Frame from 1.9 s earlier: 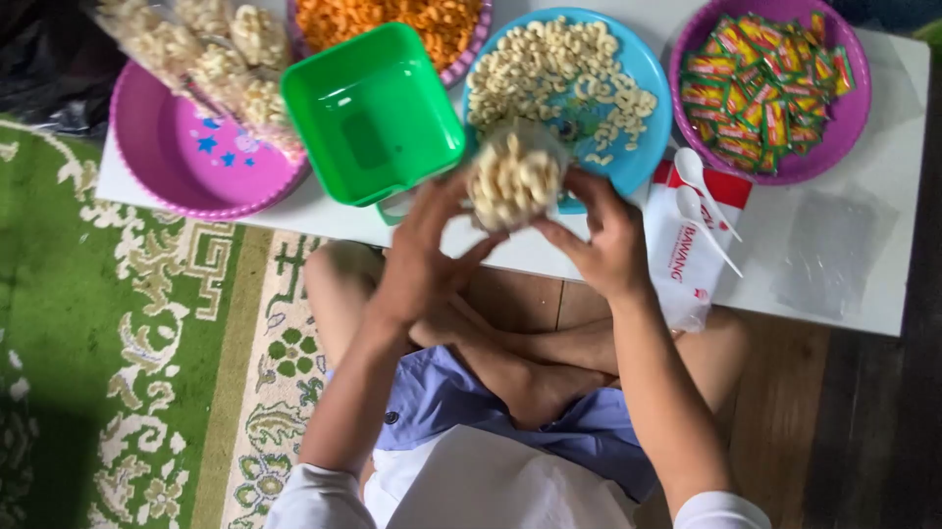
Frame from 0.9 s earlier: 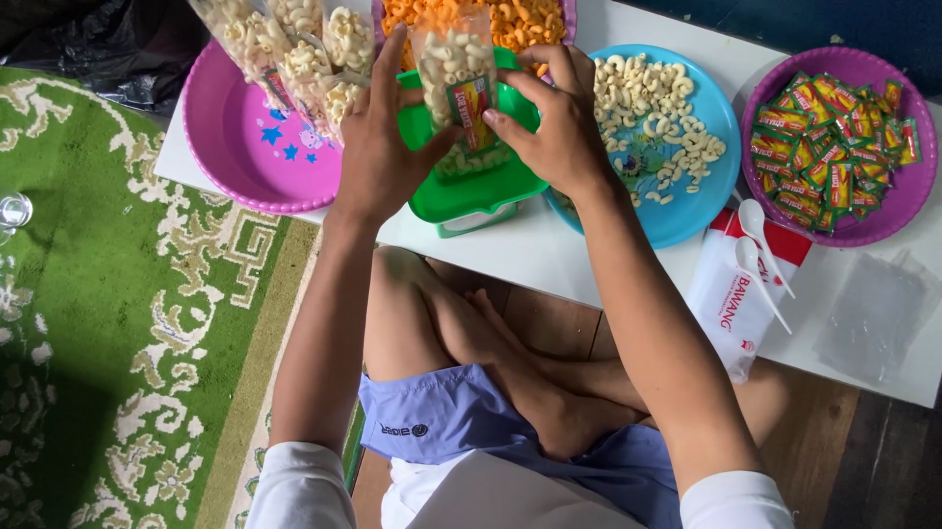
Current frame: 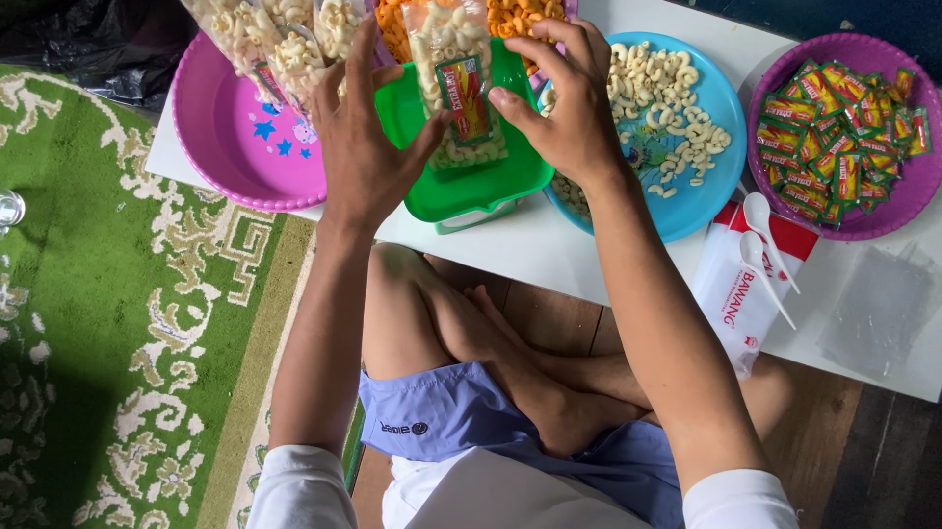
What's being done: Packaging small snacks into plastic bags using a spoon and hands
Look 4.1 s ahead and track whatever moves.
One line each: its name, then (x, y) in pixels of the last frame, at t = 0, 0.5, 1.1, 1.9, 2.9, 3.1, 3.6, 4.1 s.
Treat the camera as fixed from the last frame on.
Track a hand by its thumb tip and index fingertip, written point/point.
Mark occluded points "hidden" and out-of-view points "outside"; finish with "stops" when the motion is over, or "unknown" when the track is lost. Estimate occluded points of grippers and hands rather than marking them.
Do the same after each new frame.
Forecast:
clear bag filled with white macaroni snacks: (456, 85) (457, 81) (474, 77) (629, 297) (561, 280) (549, 276) (541, 266) (566, 254)
white plastic spoon: (765, 276) (765, 276) (765, 276) (765, 276) (721, 284) (684, 239) (625, 232) (655, 237)
left hand: (453, 115)/(366, 28) (468, 136)/(388, 34) (461, 149)/(368, 75) (605, 314)/(622, 257) (553, 301)/(555, 254) (541, 298)/(540, 250) (535, 289)/(527, 244) (564, 277)/(554, 236)
right hand: (490, 92)/(507, 46) (479, 116)/(505, 86) (486, 132)/(502, 92) (616, 315)/(648, 277) (755, 325)/(754, 323) (714, 266)/(708, 266) (663, 245)/(654, 244) (724, 264)/(712, 261)

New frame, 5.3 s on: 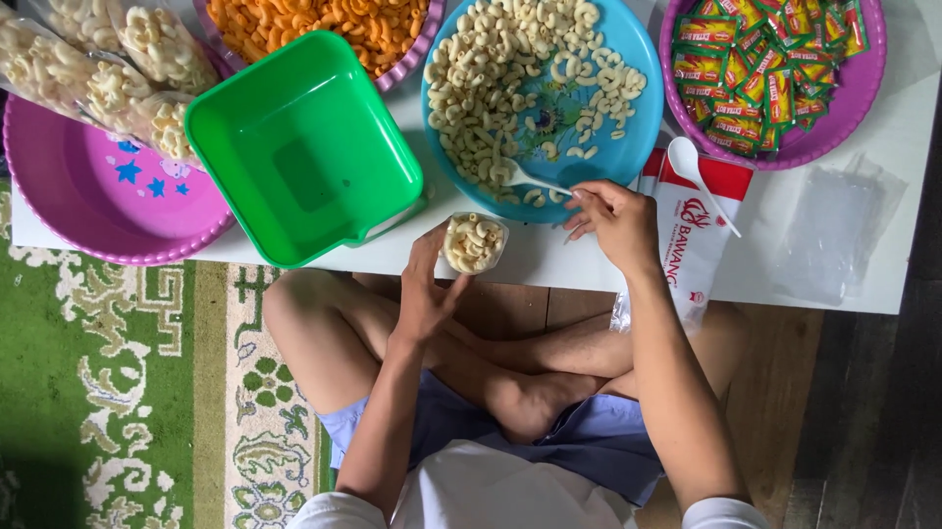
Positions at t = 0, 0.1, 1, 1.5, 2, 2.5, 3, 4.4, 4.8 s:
clear bag filled with white macaroni snacks: (473, 245) (471, 245) (489, 245) (504, 251) (519, 261) (533, 261) (539, 268) (549, 261) (551, 262)
white plastic spoon: (542, 184) (543, 177) (574, 238) (675, 232) stops
left hand: (474, 268)/(453, 229) (473, 267)/(453, 228) (494, 263)/(472, 218) (513, 278)/(486, 230) (515, 282)/(504, 236) (522, 286)/(522, 233) (529, 296)/(521, 236) (529, 291)/(526, 234) (528, 285)/(528, 234)
right hand: (579, 193)/(570, 192) (593, 192)/(583, 189) (664, 270)/(640, 269) (725, 276)/(717, 268) (679, 289)/(690, 273) (537, 279)/(549, 246) (545, 283)/(559, 243) stops

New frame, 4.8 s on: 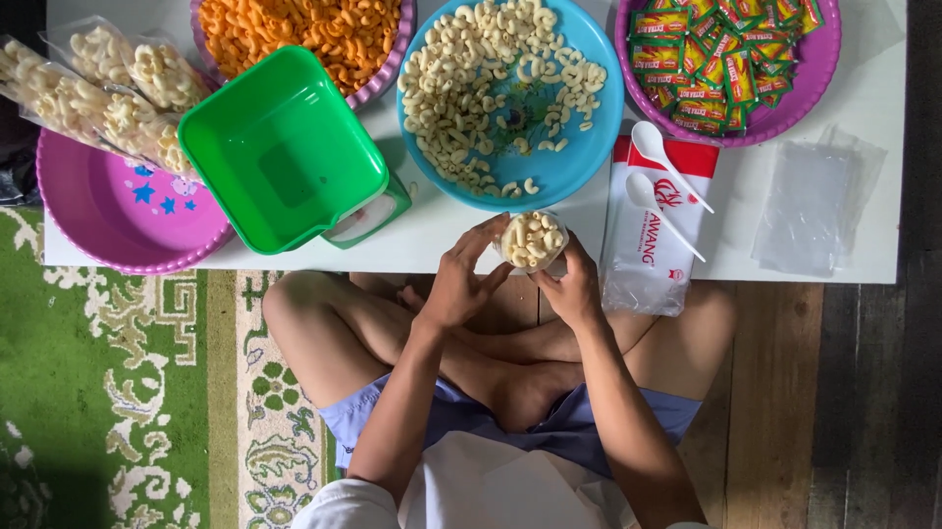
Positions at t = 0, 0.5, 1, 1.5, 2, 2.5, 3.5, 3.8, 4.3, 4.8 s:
clear bag filled with white macaroni snacks: (533, 244) (499, 284) (241, 348) (142, 280) (133, 190) (157, 192) (145, 188) stops
empty clear plastic bag: (807, 206) (807, 206) (807, 206) (807, 206) (807, 206) (807, 206) (807, 206) (765, 195) (776, 205) (595, 318)
left hand: (511, 266)/(507, 216) (476, 308)/(467, 264) (304, 364)/(219, 349) (193, 287)/(118, 269) (163, 219)/(109, 174) (193, 227)/(112, 173) (618, 346)/(622, 342) (699, 342)/(701, 344) (691, 346)/(706, 341) (582, 300)/(593, 282)
right hand: (529, 266)/(550, 226) (501, 306)/(519, 262) (280, 354)/(276, 320) (310, 339)/(292, 298) (477, 284)/(477, 249) (468, 291)/(462, 256) (717, 277)/(727, 263) (733, 242)/(762, 224) (803, 251)/(800, 250) (693, 301)/(677, 306)

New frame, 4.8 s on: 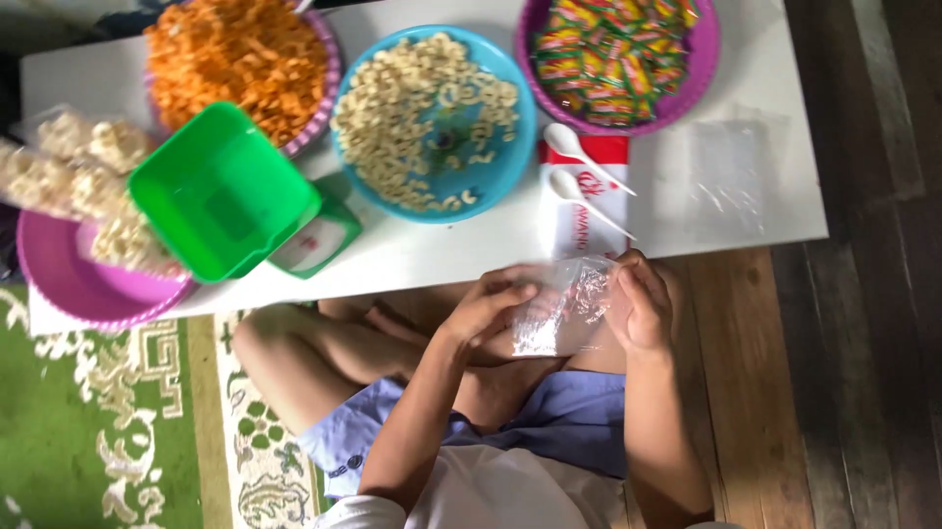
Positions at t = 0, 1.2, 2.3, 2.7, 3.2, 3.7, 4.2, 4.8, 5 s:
empty clear plastic bag: (562, 306) (480, 295) (464, 307) (460, 307) (453, 314) (473, 311) (483, 315) (457, 314) (470, 313)
left hand: (537, 286)/(549, 269) (440, 308)/(433, 315) (463, 318)/(438, 341) (447, 324)/(439, 309) (436, 326)/(437, 314) (441, 328)/(444, 330) (453, 323)/(454, 331) (442, 317)/(435, 333) (437, 323)/(430, 323)
right hand: (631, 271)/(620, 278) (516, 258)/(521, 236) (468, 326)/(482, 308) (482, 324)/(486, 315) (477, 324)/(468, 308) (481, 304)/(491, 326) (488, 302)/(492, 314) (470, 320)/(464, 319) (487, 313)/(487, 319)

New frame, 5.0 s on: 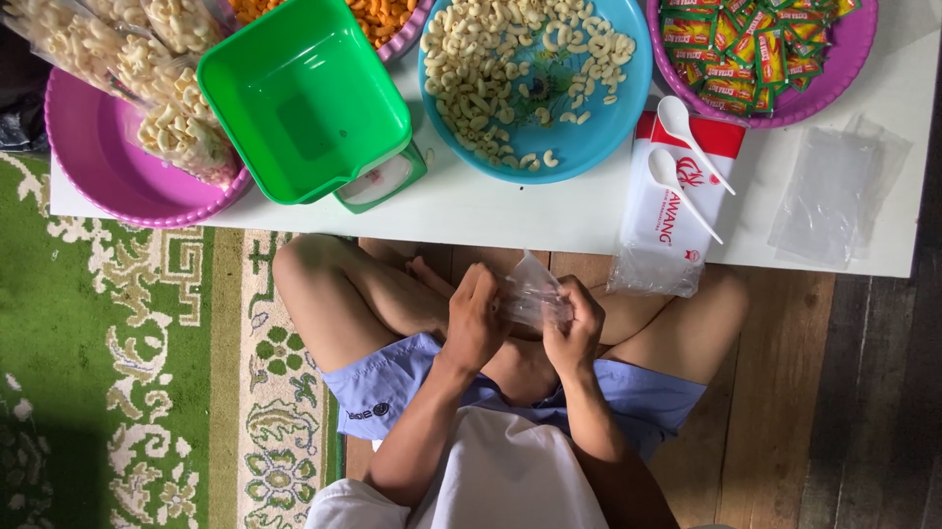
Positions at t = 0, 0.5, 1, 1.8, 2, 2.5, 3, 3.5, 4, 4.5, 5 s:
empty clear plastic bag: (533, 294) (534, 298) (526, 291) (522, 274) (527, 265) (532, 263) (537, 255) (526, 249) (506, 258) (514, 270) (532, 285)
left hand: (501, 300)/(500, 301) (502, 307)/(509, 290) (493, 303)/(505, 269) (508, 287)/(503, 276) (509, 288)/(505, 268) (515, 282)/(506, 292) (508, 277)/(502, 276) (500, 271)/(498, 275) (498, 267)/(480, 264) (513, 282)/(506, 290) (529, 301)/(513, 292)
right hand: (549, 296)/(549, 303) (541, 298)/(555, 317) (521, 308)/(545, 285) (541, 291)/(554, 282) (561, 288)/(558, 281) (561, 280)/(558, 276) (531, 292)/(566, 264) (549, 283)/(554, 283) (532, 285)/(545, 273) (536, 292)/(522, 284) (559, 283)/(554, 282)

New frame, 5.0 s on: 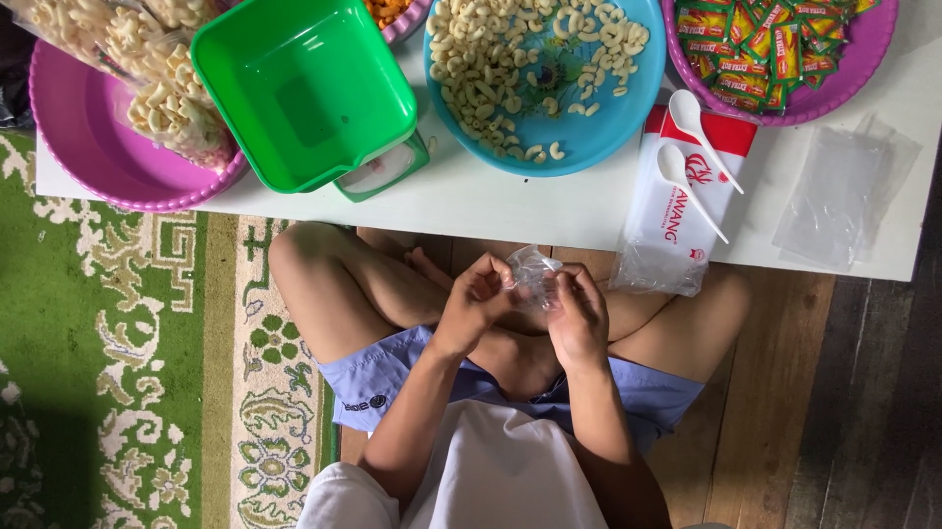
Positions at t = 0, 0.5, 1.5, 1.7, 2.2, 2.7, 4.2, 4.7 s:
empty clear plastic bag: (533, 278) (530, 267) (536, 271) (530, 268) (511, 269) (521, 272) (547, 204) (538, 204)
left hand: (530, 294)/(513, 284) (518, 285)/(501, 290) (512, 277)/(522, 260) (507, 280)/(518, 262) (475, 280)/(489, 241) (491, 276)/(503, 238) (526, 216)/(532, 210) (506, 219)/(530, 207)
right hand: (560, 276)/(555, 275) (536, 293)/(533, 282) (527, 272)/(548, 276) (533, 254)/(545, 261) (535, 273)/(534, 254) (528, 273)/(542, 213) (537, 238)/(543, 210) (549, 229)/(541, 205)

